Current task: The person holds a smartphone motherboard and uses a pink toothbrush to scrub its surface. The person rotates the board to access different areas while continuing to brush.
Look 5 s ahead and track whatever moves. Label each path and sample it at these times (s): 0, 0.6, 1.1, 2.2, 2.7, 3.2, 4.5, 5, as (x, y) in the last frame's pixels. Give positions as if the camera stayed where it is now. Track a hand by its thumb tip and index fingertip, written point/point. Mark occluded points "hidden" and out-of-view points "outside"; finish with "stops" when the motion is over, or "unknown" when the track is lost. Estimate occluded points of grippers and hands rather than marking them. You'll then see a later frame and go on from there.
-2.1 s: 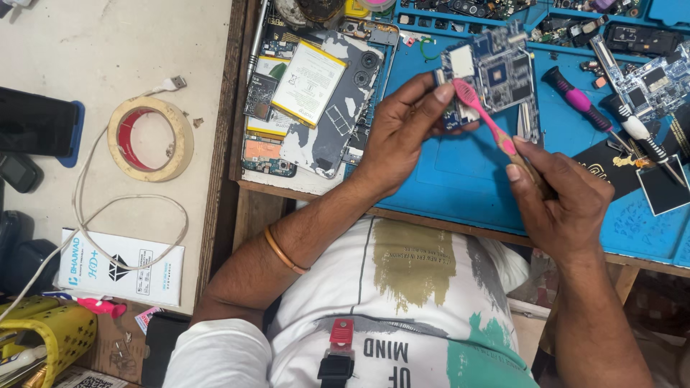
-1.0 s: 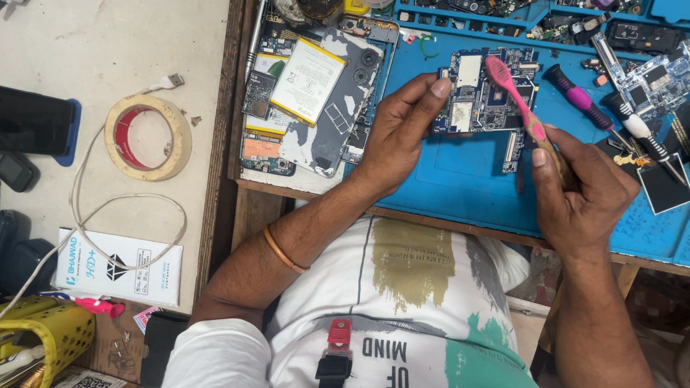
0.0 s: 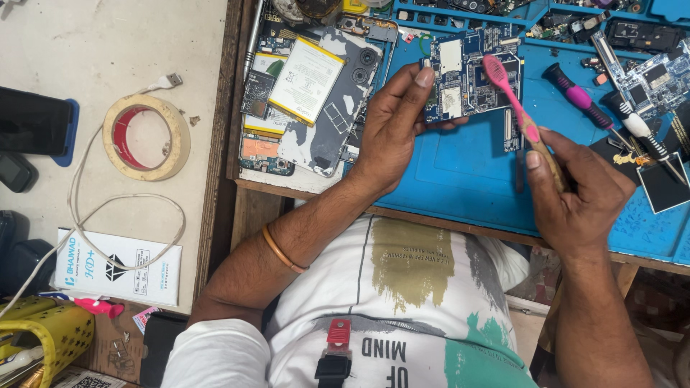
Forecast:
pink toothbrush: (525, 122) (499, 139) (504, 133) (507, 130) (514, 128) (516, 124) (504, 127) (504, 128)
left hand: (424, 76)/(451, 78) (434, 81)/(458, 82) (430, 80)/(455, 78) (429, 80)/(453, 82) (428, 81)/(453, 82) (431, 83)/(457, 80) (439, 88)/(465, 81) (440, 90)/(464, 81)
right hand: (532, 151)/(547, 130) (511, 165)/(522, 143) (518, 162)/(526, 134) (522, 159)/(532, 141) (523, 152)/(537, 131) (525, 150)/(537, 131) (508, 155)/(521, 138) (505, 157)/(520, 138)

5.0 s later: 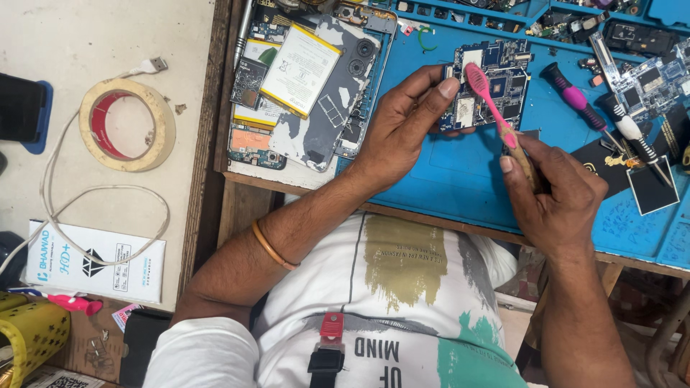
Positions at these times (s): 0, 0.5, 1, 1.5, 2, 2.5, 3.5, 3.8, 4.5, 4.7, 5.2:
blue smartphone motherboard: (488, 86) (496, 98) (495, 100) (488, 87) (476, 64) (473, 63) (484, 86) (483, 85) (484, 85) (484, 84) (481, 75)
left hand: (446, 88)/(469, 80) (465, 111)/(477, 93) (469, 115)/(480, 91) (447, 91)/(470, 82) (427, 73)/(449, 63) (422, 69)/(446, 62) (436, 77)/(464, 79) (436, 77)/(464, 79) (437, 79)/(462, 77) (436, 79)/(461, 79) (430, 76)/(455, 62)
right hand: (504, 158)/(521, 140) (505, 157)/(518, 139) (502, 157)/(517, 139) (507, 156)/(521, 137) (514, 155)/(532, 128) (505, 163)/(519, 132) (503, 163)/(516, 136) (505, 160)/(518, 131) (511, 162)/(523, 132) stops

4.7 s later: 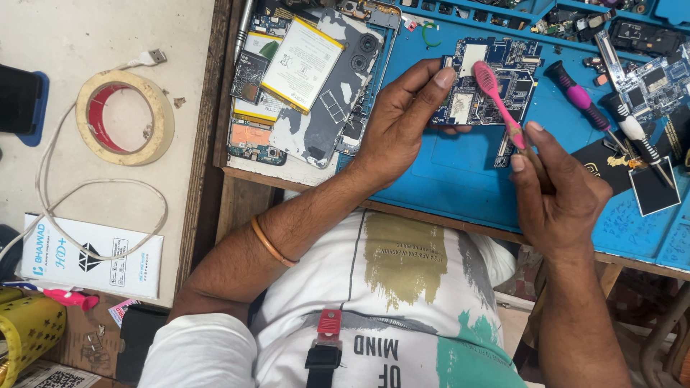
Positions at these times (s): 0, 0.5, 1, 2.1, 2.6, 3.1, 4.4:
blue smartphone motherboard: (489, 83) (487, 74) (482, 65) (485, 86) (488, 84) (489, 80) (484, 72)
pink toothbrush: (512, 127) (513, 127) (511, 127) (499, 130) (505, 128) (494, 138) (492, 138)
left hand: (442, 77)/(466, 78) (435, 74)/(460, 60) (432, 73)/(450, 46) (445, 94)/(462, 70) (446, 91)/(464, 71) (445, 87)/(460, 63) (441, 86)/(453, 52)
right hand: (516, 159)/(534, 130) (514, 156)/(530, 131) (512, 156)/(530, 132) (500, 160)/(510, 133) (508, 159)/(518, 128) (498, 167)/(509, 142) (492, 166)/(503, 134)

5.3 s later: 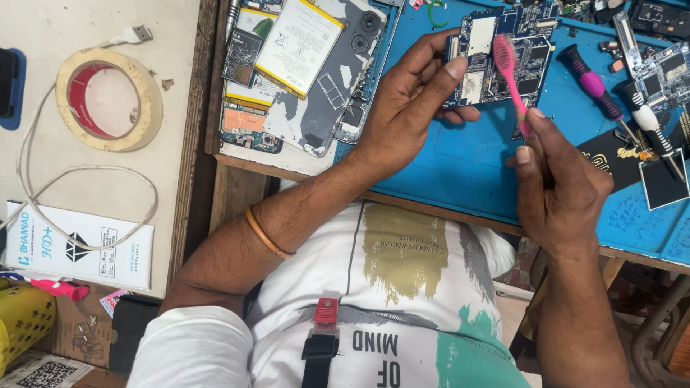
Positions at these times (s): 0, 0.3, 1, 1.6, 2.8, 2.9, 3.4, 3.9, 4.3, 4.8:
blue smartphone motherboard: (500, 56) (494, 46) (491, 41) (497, 63) (495, 84) (498, 86) (504, 75) (501, 69) (503, 76) (500, 77)
pink toothbrush: (523, 113) (523, 111) (511, 121) (564, 97) (553, 99) (556, 100) (563, 96) (561, 97) (568, 107) (563, 108)
left hand: (452, 69)/(466, 33) (444, 60)/(457, 31) (439, 58)/(455, 22) (445, 57)/(468, 37) (485, 101)/(470, 16) (491, 111)/(477, 17) (494, 130)/(469, 19) (489, 122)/(460, 18) (484, 124)/(458, 48) (483, 124)/(457, 34)
right hand: (524, 144)/(535, 114) (526, 147)/(539, 119) (513, 151)/(524, 121) (533, 143)/(547, 124) (486, 176)/(541, 126) (484, 178)/(543, 125) (494, 174)/(548, 132) (500, 163)/(543, 130) (506, 170)/(545, 134) (504, 170)/(543, 132)

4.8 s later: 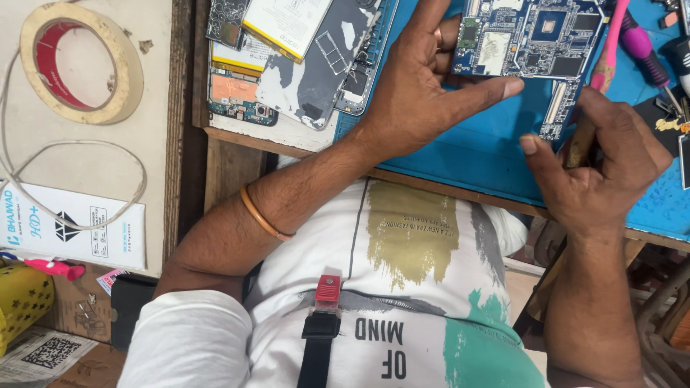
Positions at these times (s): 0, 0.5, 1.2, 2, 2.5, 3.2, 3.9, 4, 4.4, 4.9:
blue smartphone motherboard: (532, 30) (529, 32) (524, 34) (514, 48) (516, 42) (514, 43) (523, 35) (525, 35) (526, 29) (508, 19)
pink toothbrush: (603, 69) (601, 69) (593, 74) (575, 80) (576, 77) (576, 75) (592, 72) (594, 71) (603, 69) (549, 85)
left hand: (507, 89)/outside (511, 90)/outside (509, 75)/outside (509, 85)/(495, 26) (512, 85)/(495, 11) (511, 86)/(494, 0) (511, 87)/outside (509, 94)/outside (504, 85)/outside (499, 67)/outside
right hand: (524, 142)/(575, 98) (523, 143)/(574, 99) (517, 143)/(569, 101) (506, 144)/(554, 105) (505, 145)/(551, 105) (503, 144)/(547, 102) (515, 136)/(563, 95) (515, 136)/(560, 98) (516, 134)/(567, 95) (532, 125)/(566, 86)

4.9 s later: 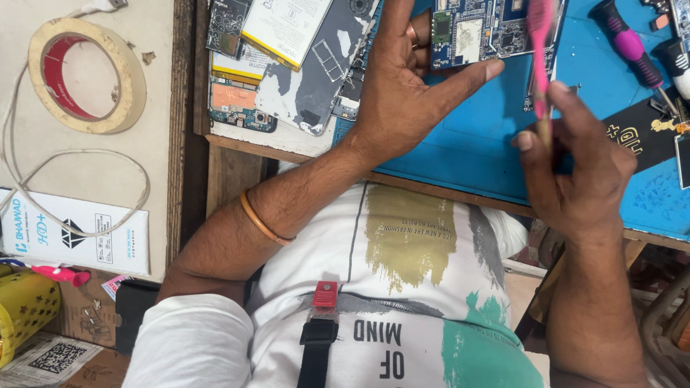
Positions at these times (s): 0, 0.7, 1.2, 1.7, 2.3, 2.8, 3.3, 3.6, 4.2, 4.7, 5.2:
blue smartphone motherboard: (497, 24) (504, 25) (505, 27) (487, 19) (506, 33) (493, 26) (501, 31) (502, 34) (488, 26) (489, 26) (509, 33)
pink toothbrush: (541, 86) (525, 92) (555, 75) (551, 77) (546, 78) (535, 89) (545, 85) (540, 87) (543, 85) (540, 86) (546, 85)
left hand: (491, 70)/outside (489, 74)/outside (494, 76)/outside (485, 63)/outside (494, 86)/outside (491, 72)/outside (498, 84)/outside (499, 88)/outside (488, 70)/outside (487, 72)/outside (491, 82)/outside
right hand: (526, 125)/(557, 87) (535, 135)/(542, 108) (554, 119)/(561, 94) (553, 123)/(560, 98) (551, 121)/(558, 95) (546, 121)/(556, 95) (546, 121)/(562, 92) (543, 123)/(558, 95) (547, 122)/(563, 95) stops

